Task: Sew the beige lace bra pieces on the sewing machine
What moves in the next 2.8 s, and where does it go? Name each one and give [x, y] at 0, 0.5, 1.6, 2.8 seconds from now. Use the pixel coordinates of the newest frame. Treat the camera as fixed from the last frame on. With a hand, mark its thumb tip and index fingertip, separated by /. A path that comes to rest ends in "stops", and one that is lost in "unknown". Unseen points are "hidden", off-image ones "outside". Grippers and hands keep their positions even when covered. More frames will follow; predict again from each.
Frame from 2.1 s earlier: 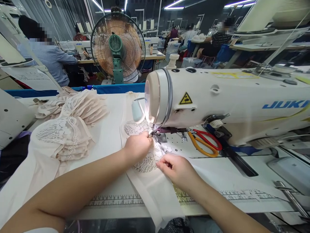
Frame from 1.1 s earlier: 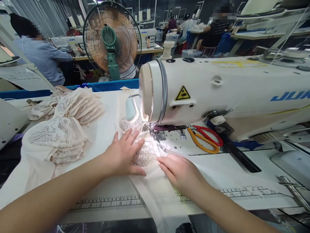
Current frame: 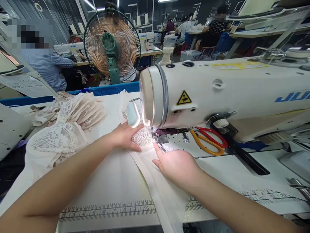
beige lace bra piece: [141, 135] [139, 133] [137, 127] [133, 123]
left hand: [141, 151]/[142, 128] [151, 159]/[152, 148] [154, 162]/[152, 140] [157, 169]/[158, 168]
right hand: [158, 162]/[156, 143] [156, 160]/[155, 143] [179, 176]/[172, 160] [174, 169]/[172, 171]

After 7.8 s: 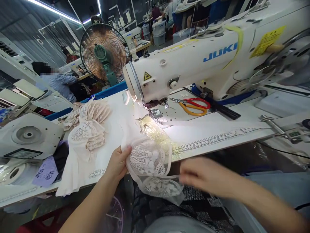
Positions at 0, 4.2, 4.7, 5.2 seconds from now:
beige lace bra piece: [148, 162] [165, 158] [161, 149] [148, 142]
left hand: [133, 144]/[133, 143] [156, 138]/[155, 130] [158, 138]/[153, 134] [156, 129]/[152, 131]

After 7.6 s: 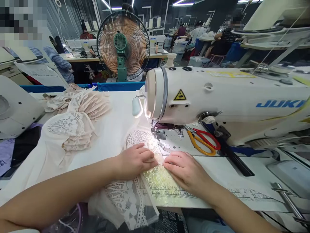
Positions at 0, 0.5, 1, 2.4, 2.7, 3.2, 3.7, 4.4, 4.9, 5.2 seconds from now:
beige lace bra piece: [133, 172] [133, 160] [132, 152] [130, 146] [134, 148] [139, 151] [140, 149] [141, 142] [142, 135] [142, 131]
left hand: [150, 166]/[158, 165] [147, 154]/[156, 154] [148, 142]/[154, 143] [144, 138]/[142, 140] [140, 134]/[140, 135] [141, 146]/[145, 141] [140, 144]/[148, 137] [141, 162]/[141, 136] [138, 150]/[140, 125] [137, 142]/[139, 123]
right hand: [170, 167]/[163, 168] [160, 162]/[157, 157] [155, 153]/[157, 148] [156, 169]/[151, 150] [146, 167]/[144, 168] [158, 159]/[158, 166] [159, 155]/[159, 161] [167, 166]/[157, 157] [161, 157]/[155, 145] [155, 153]/[153, 138]

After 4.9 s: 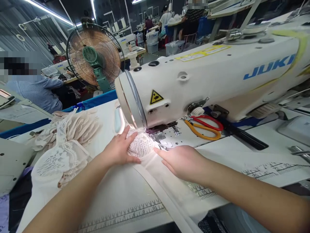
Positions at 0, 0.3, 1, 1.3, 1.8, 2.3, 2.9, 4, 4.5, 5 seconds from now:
beige lace bra piece: [139, 144] [139, 139] [136, 140] [136, 137] [135, 133] [136, 140] [134, 134] [124, 125] [131, 110] [128, 120]
beige lace bra piece: [56, 155] [56, 155] [56, 155] [56, 155] [56, 155] [56, 155] [56, 155] [56, 155] [56, 155] [55, 173]
left hand: [140, 162]/[136, 134] [137, 154]/[133, 131] [160, 182]/[153, 154] [159, 182]/[152, 151] [149, 166]/[148, 141] [142, 151]/[145, 135] [153, 166]/[160, 157] [142, 144]/[147, 139] [135, 126]/[132, 121] [42, 162]/[39, 162]
right hand: [166, 162]/[156, 150] [158, 160]/[153, 143] [190, 180]/[176, 181] [194, 180]/[177, 181] [188, 172]/[174, 174] [179, 166]/[164, 163] [170, 162]/[159, 153] [163, 161]/[157, 147] [162, 159]/[155, 150] [161, 159]/[157, 148]

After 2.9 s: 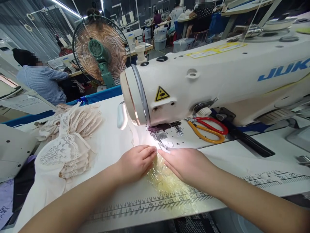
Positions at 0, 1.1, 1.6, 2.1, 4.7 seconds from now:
beige lace bra piece: [136, 131] [126, 121] [134, 107] [130, 116] hidden
beige lace bra piece: [58, 146] [58, 146] [58, 146] [40, 177] [164, 211]
left hand: [153, 163]/[160, 155] [143, 141]/[148, 137] [137, 123]/[135, 118] [45, 151]/[43, 151] outside/[163, 225]
right hand: [170, 161]/[159, 152] [162, 160]/[158, 146] [162, 158]/[155, 149] [161, 157]/[158, 147] outside

